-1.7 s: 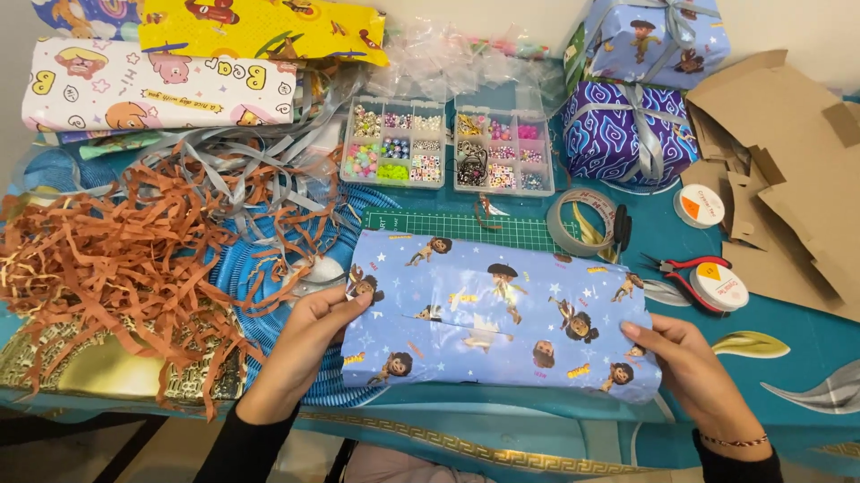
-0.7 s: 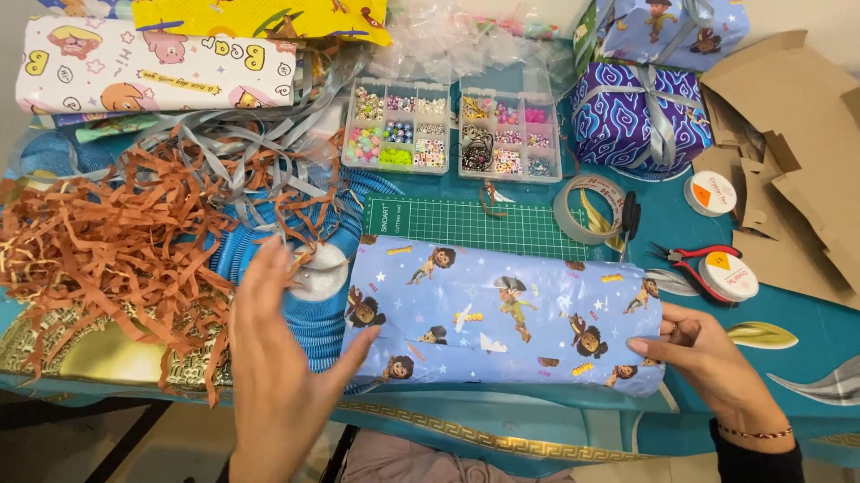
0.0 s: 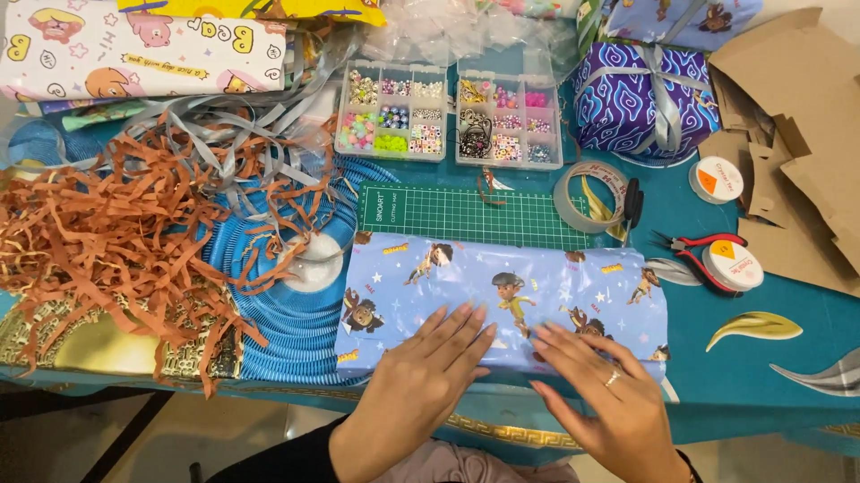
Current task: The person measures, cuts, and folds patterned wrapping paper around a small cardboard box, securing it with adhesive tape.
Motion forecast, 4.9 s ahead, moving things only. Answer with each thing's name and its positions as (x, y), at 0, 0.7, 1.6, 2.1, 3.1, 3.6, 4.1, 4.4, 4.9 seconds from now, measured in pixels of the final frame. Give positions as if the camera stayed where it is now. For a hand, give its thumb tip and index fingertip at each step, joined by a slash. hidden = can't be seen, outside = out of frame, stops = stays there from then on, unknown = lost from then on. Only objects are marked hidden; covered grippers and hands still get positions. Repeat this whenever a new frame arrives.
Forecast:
left hand: (482, 373)/(494, 329) (484, 367)/(485, 314) (480, 369)/(481, 319) stops
right hand: (538, 384)/(537, 344) (510, 358)/(498, 341) (517, 348)/(501, 345) (507, 347)/(496, 348) (513, 363)/(512, 361) (503, 374)/(490, 354) (516, 382)/(547, 380) (525, 381)/(543, 384) (537, 383)/(545, 382)

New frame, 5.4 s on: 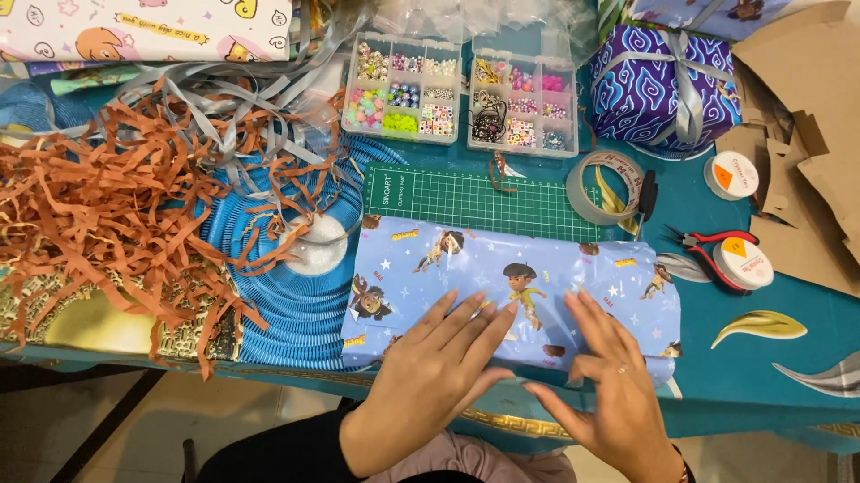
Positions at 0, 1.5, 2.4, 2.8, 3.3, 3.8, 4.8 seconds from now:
left hand: (510, 377)/(513, 310) (498, 340)/(486, 356) (498, 348)/(506, 346) (500, 353)/(514, 344) (493, 341)/(501, 351) (498, 350)/(500, 338) (494, 384)/(500, 344)
right hand: (532, 386)/(570, 383) (569, 341)/(523, 342) (567, 333)/(524, 338) (560, 335)/(518, 337) (582, 329)/(542, 312) (560, 392)/(530, 324) (564, 408)/(559, 364)

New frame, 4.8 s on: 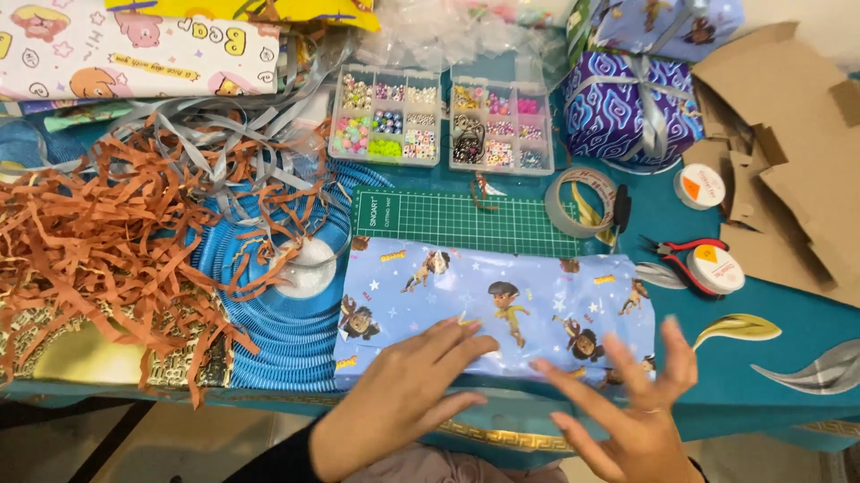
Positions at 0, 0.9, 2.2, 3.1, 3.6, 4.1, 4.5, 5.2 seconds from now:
box wrapped in light blue cartoon paper: (496, 313) (494, 333) (487, 352) (482, 325) (481, 325) (481, 325) (480, 320) (480, 317)
left hand: (487, 391)/(491, 352) (462, 389)/(473, 321) (460, 402)/(473, 376) (471, 396)/(480, 359) (468, 395)/(482, 357) (466, 404)/(443, 340) (447, 388)/(415, 318) (419, 394)/(404, 414)
right hand: (556, 413)/(548, 369) (526, 378)/(552, 302) (543, 418)/(526, 353) (514, 396)/(513, 354) (495, 397)/(499, 351) (490, 389)/(495, 347) (462, 390)/(478, 342) (432, 393)/(473, 333)

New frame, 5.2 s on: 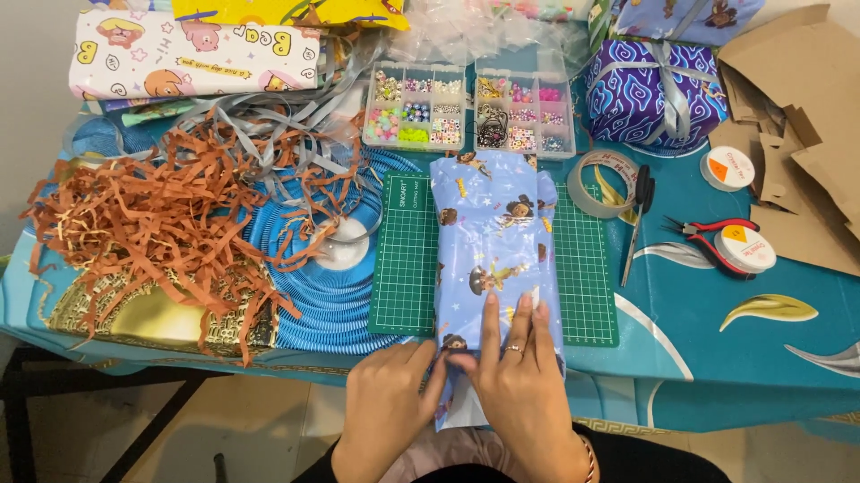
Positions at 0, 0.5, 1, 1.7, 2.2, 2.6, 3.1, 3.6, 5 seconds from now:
box wrapped in light blue cartoon paper: (497, 284) (495, 284) (496, 281) (496, 277) (493, 277) (498, 279) (505, 277) (502, 278) (477, 282)
left hand: (440, 354)/(427, 372) (442, 371)/(433, 388) (473, 384)/(458, 391) (490, 393)/(475, 383) (476, 395)/(459, 390) (496, 370)/(466, 357) (488, 364)/(484, 376) (497, 371)/(499, 378) (487, 457)/(477, 447)
right hand: (452, 355)/(490, 296) (445, 357)/(491, 297) (453, 350)/(490, 296) (462, 375)/(468, 355) (483, 368)/(494, 368) (519, 373)/(527, 380) (536, 364)/(542, 378) (533, 366)/(539, 378) (499, 387)/(513, 391)

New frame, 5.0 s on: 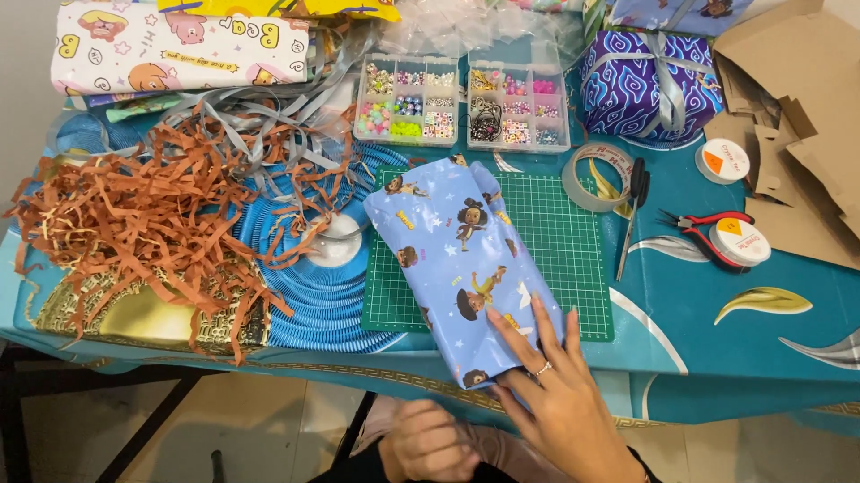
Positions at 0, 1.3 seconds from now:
left hand: (481, 455)/(471, 445) (491, 392)/(484, 371)
right hand: (492, 385)/(507, 388) (502, 355)/(484, 329)

